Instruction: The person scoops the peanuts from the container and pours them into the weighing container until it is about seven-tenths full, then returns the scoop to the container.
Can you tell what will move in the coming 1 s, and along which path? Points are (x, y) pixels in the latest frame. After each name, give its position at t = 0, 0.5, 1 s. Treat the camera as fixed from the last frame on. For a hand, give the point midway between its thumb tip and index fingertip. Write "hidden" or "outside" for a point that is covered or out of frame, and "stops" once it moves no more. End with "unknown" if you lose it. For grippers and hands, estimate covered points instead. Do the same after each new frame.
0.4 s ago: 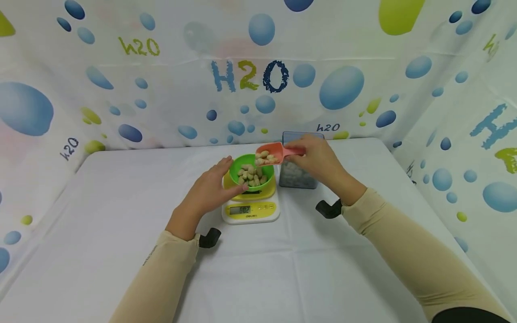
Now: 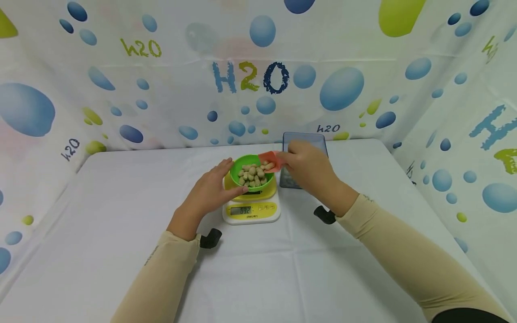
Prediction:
pink plastic scoop: (272, 161) (277, 154) (309, 135)
right hand: (274, 159) (280, 150) (316, 137)

